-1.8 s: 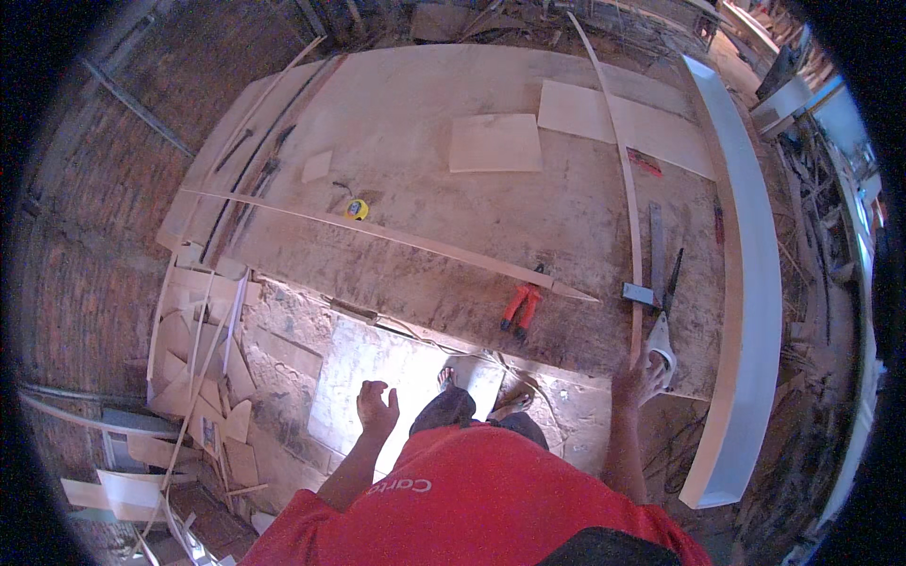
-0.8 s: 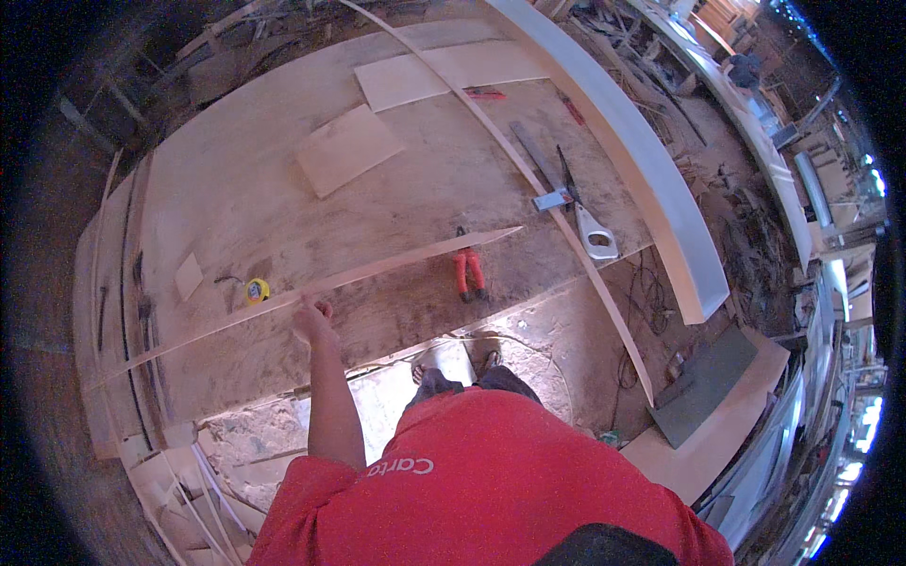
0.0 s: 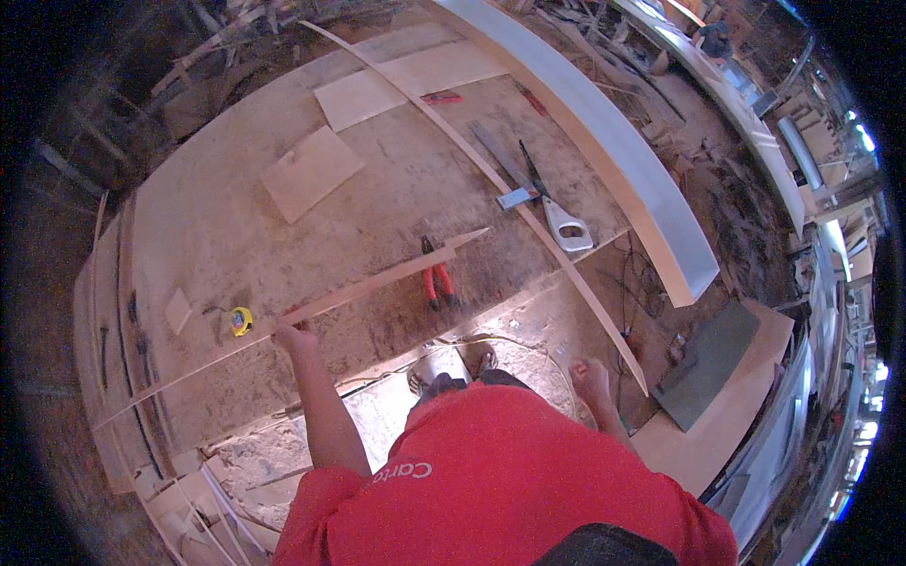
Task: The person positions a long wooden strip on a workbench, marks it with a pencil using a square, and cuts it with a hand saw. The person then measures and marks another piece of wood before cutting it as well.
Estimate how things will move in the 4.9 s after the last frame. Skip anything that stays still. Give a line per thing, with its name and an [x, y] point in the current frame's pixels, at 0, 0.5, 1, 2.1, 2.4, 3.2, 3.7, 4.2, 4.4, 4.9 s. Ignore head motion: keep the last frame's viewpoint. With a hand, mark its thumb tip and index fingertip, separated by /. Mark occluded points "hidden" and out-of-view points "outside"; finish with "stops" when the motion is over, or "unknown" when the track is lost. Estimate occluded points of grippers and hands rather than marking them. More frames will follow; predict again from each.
long thin wooden strip: [283, 320] [317, 370] [298, 389] [454, 211] [482, 209] [443, 195] stops
long thin wooden strip: [477, 160] [477, 160] [477, 160] [477, 160] [477, 160] [470, 150] [381, 156] [237, 376] [286, 378] [276, 353]
left hand: [281, 314]/[282, 311] [308, 363]/[309, 360] [322, 376]/[318, 376] [452, 253]/[448, 239] [448, 260]/[448, 261] [464, 300]/[460, 301] [517, 301]/[497, 307] [418, 362]/[407, 355] [347, 388]/[336, 385] [335, 357]/[316, 338]
right hand: [570, 367]/[573, 361] [495, 308]/[501, 290] [507, 334]/[515, 328] [554, 355]/[551, 360] [554, 343]/[552, 343] [598, 359]/[600, 364] [603, 334]/[609, 336] [434, 348]/[434, 330] [346, 368]/[350, 351] [405, 305]/[410, 296]

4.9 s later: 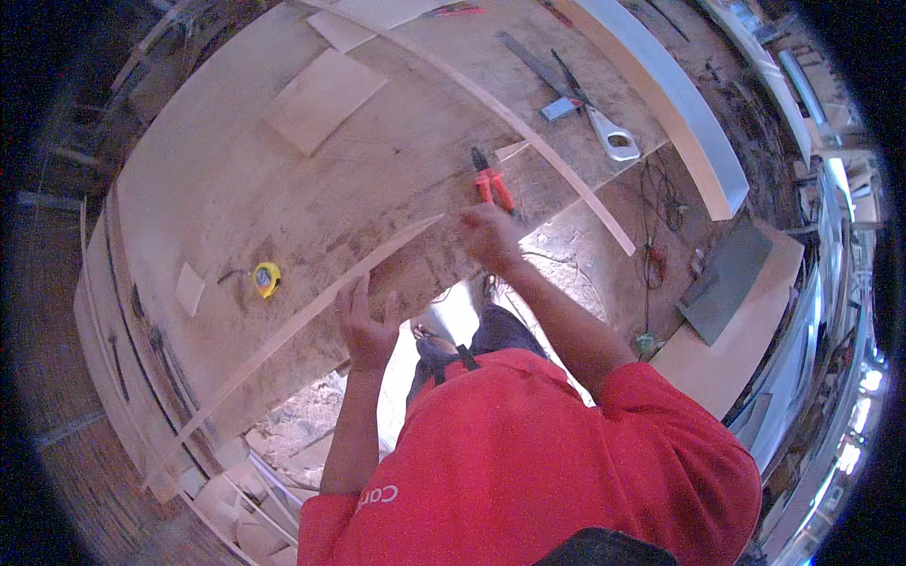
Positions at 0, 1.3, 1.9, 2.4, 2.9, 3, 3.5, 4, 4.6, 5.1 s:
long thin wooden strip: [314, 307] [300, 322] [296, 332] [310, 320] [307, 331] [306, 332] [311, 330] [310, 332] [309, 336] [323, 327]
metal try square: [545, 78] [545, 78] [535, 79] [422, 222] [399, 215] [398, 216] [397, 212] [400, 216] [407, 216] [417, 203]
blue pen: [578, 96] [581, 105] [559, 82] [489, 229] [452, 240] [452, 241] [451, 242] [441, 239] [444, 238] [532, 194]
left hand: [388, 297]/[364, 279] [387, 267]/[377, 255] [391, 268]/[378, 250] [412, 268]/[395, 238] [421, 285]/[400, 244] [419, 284]/[401, 243] [424, 286]/[405, 245] [424, 285]/[407, 247] [434, 285]/[416, 250] [440, 280]/[423, 239]
right hand: [458, 227]/[460, 216] [574, 132]/[578, 130] [539, 100]/[563, 97] [462, 251]/[470, 244] [419, 259]/[427, 257] [423, 257]/[431, 255] [468, 261]/[466, 246] [457, 255]/[454, 241] [460, 251]/[458, 244] [464, 250]/[459, 257]

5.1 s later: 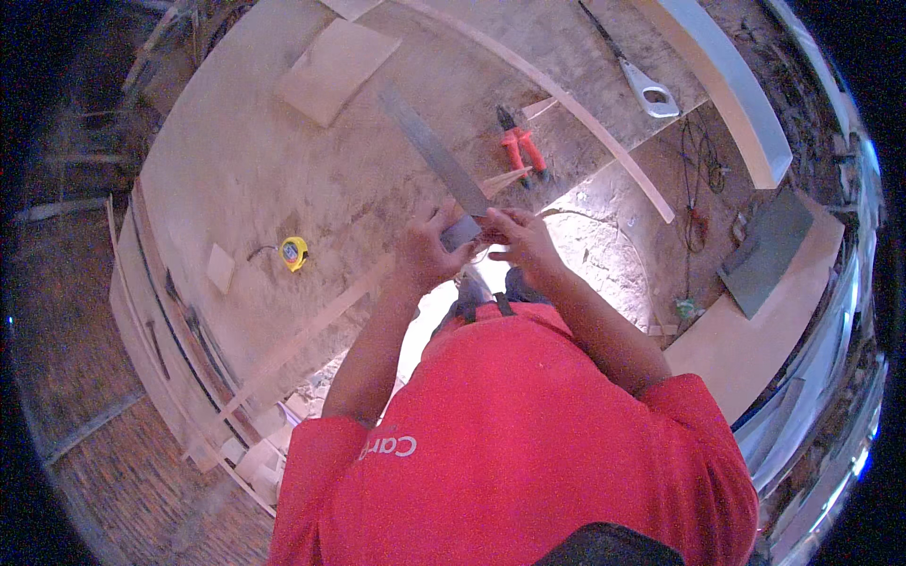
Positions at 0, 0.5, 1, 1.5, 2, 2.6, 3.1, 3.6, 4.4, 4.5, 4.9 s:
long thin wooden strip: [354, 294] [359, 272] [396, 216] [396, 213] [401, 220] [410, 231] [415, 228] stops
hand saw with white handle: [634, 76] [634, 76] [634, 76] [627, 74] [669, 115] [616, 167] [587, 171] [580, 176] [595, 193] [591, 187] [599, 198]
metal try square: [442, 167] [573, 85] [554, 60] [562, 61] stops
blue pen: [564, 155] [629, 127] [596, 70] [597, 78] stops
left hand: [471, 245]/[452, 202] [458, 203]/[437, 190] [489, 147]/[471, 149] [488, 137]/[478, 146] [508, 134]/[490, 136] [520, 148]/[501, 144] [519, 141]/[492, 136] [516, 141]/[486, 134] stops
right hand: [496, 213]/[491, 219] [607, 120]/[602, 118] [587, 91]/[592, 85] [635, 109]/[643, 103] [690, 157]/[687, 165] [638, 221]/[637, 226] [599, 213]/[597, 195] [595, 213]/[588, 198] [609, 229]/[604, 210] [606, 227]/[601, 210] [610, 239]/[605, 221]

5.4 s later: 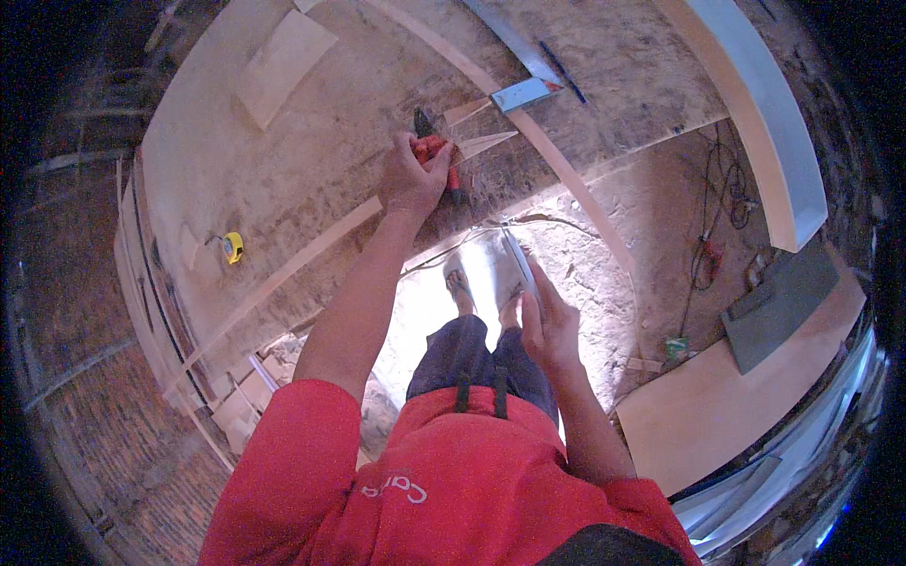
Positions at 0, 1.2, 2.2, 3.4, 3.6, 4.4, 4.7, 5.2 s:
long thin wooden strip: [328, 236] [330, 232] [316, 243] [302, 251] [303, 248] [286, 274] [290, 287] [269, 294]
hand saw with white handle: [507, 233] [483, 184] [487, 196] [560, 265] [608, 274] [583, 49] [596, 58] [596, 58]
left hand: [447, 149]/[413, 143] [452, 151]/[417, 143] [447, 152]/[420, 148] [451, 147]/[415, 139] [445, 149]/[414, 141] [330, 271]/[343, 280] [309, 263]/[314, 271] [306, 262]/[301, 265]
right hand: [525, 288]/[531, 252] [501, 233]/[507, 202] [504, 249]/[514, 222] [571, 321]/[579, 293] [608, 340]/[620, 309] [593, 100]/[595, 69] [520, 132]/[496, 108] [462, 193]/[448, 165]

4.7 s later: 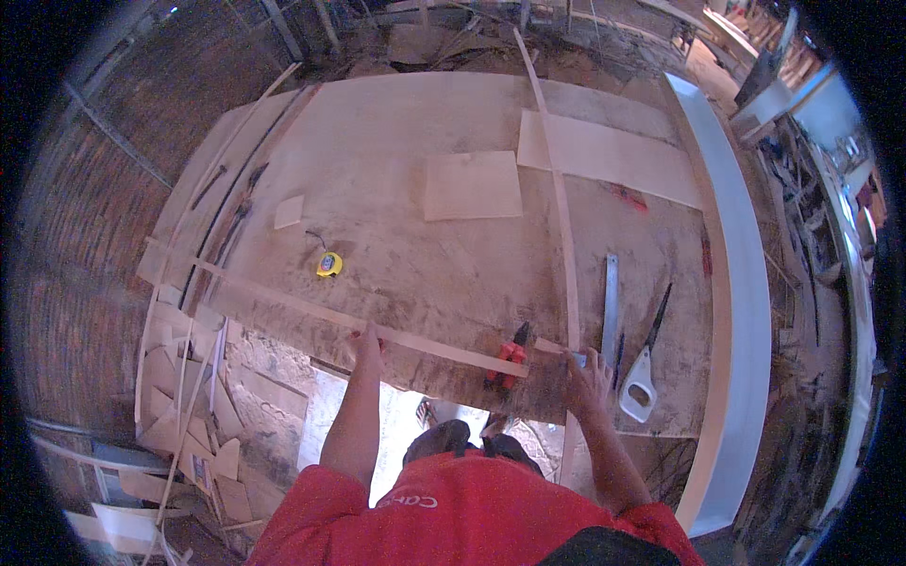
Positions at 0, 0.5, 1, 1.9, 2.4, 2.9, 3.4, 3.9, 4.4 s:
long thin wooden strip: [340, 320] [339, 323] [329, 335] [393, 365] [361, 354] [360, 382] [367, 380] [399, 406] [476, 520]
blue pen: [619, 359] [619, 359] [619, 359] [619, 359] [619, 359] [619, 359] [632, 351] [598, 451] [615, 550]
left hand: [367, 320]/[364, 327] [375, 325]/[368, 321] [353, 337]/[351, 330] [370, 346]/[355, 343] [382, 372]/[361, 352] [382, 383]/[353, 379] [356, 380]/[331, 378] [382, 406]/[357, 409] [466, 513]/[434, 504]
right hand: [570, 376]/[570, 352] [514, 391]/[521, 370] [490, 415]/[504, 403] [522, 444]/[535, 434] [565, 449]/[572, 441] [572, 398]/[576, 392] [624, 367]/[629, 372] [590, 443]/[587, 439] [609, 535]/[616, 535]

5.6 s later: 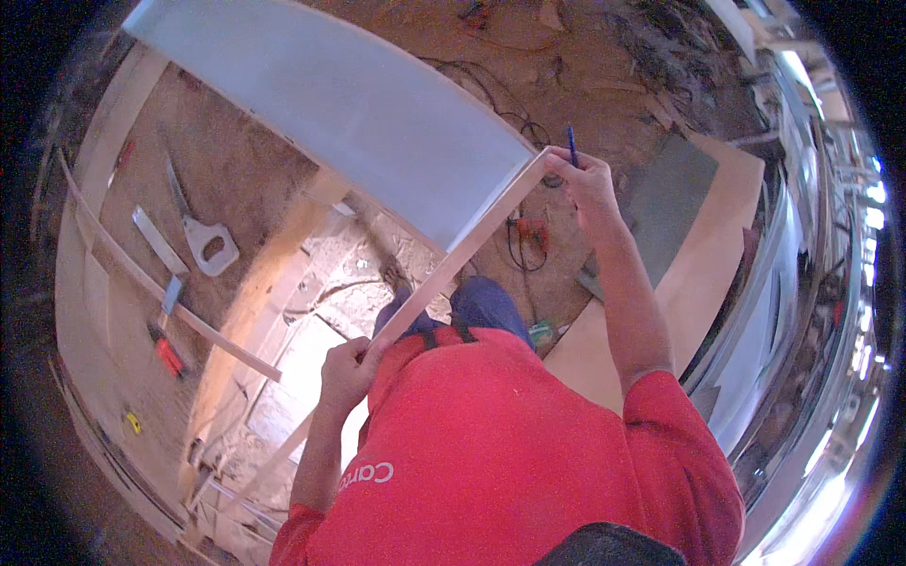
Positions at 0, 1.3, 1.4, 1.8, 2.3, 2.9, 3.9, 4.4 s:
long thin wooden strip: [389, 333] [426, 304] [430, 307] [432, 306] [429, 300] [428, 297] [417, 316] [417, 306]
blue pen: [572, 147] [582, 148] [585, 157] [566, 149] [561, 150] [558, 158] [564, 152] [553, 156]
left hand: [384, 341]/[372, 363] [450, 301]/[432, 282] [453, 304]/[441, 292] [447, 292]/[437, 313] [443, 286]/[437, 300] [431, 288]/[427, 296] [442, 283]/[438, 284] [433, 285]/[427, 288]
right hand: [548, 156]/[547, 153] [549, 167]/[549, 154] [557, 167]/[555, 152] [539, 170]/[537, 165] [534, 173]/[530, 163] [527, 178]/[524, 167] [539, 168]/[536, 154] [532, 174]/[526, 162]

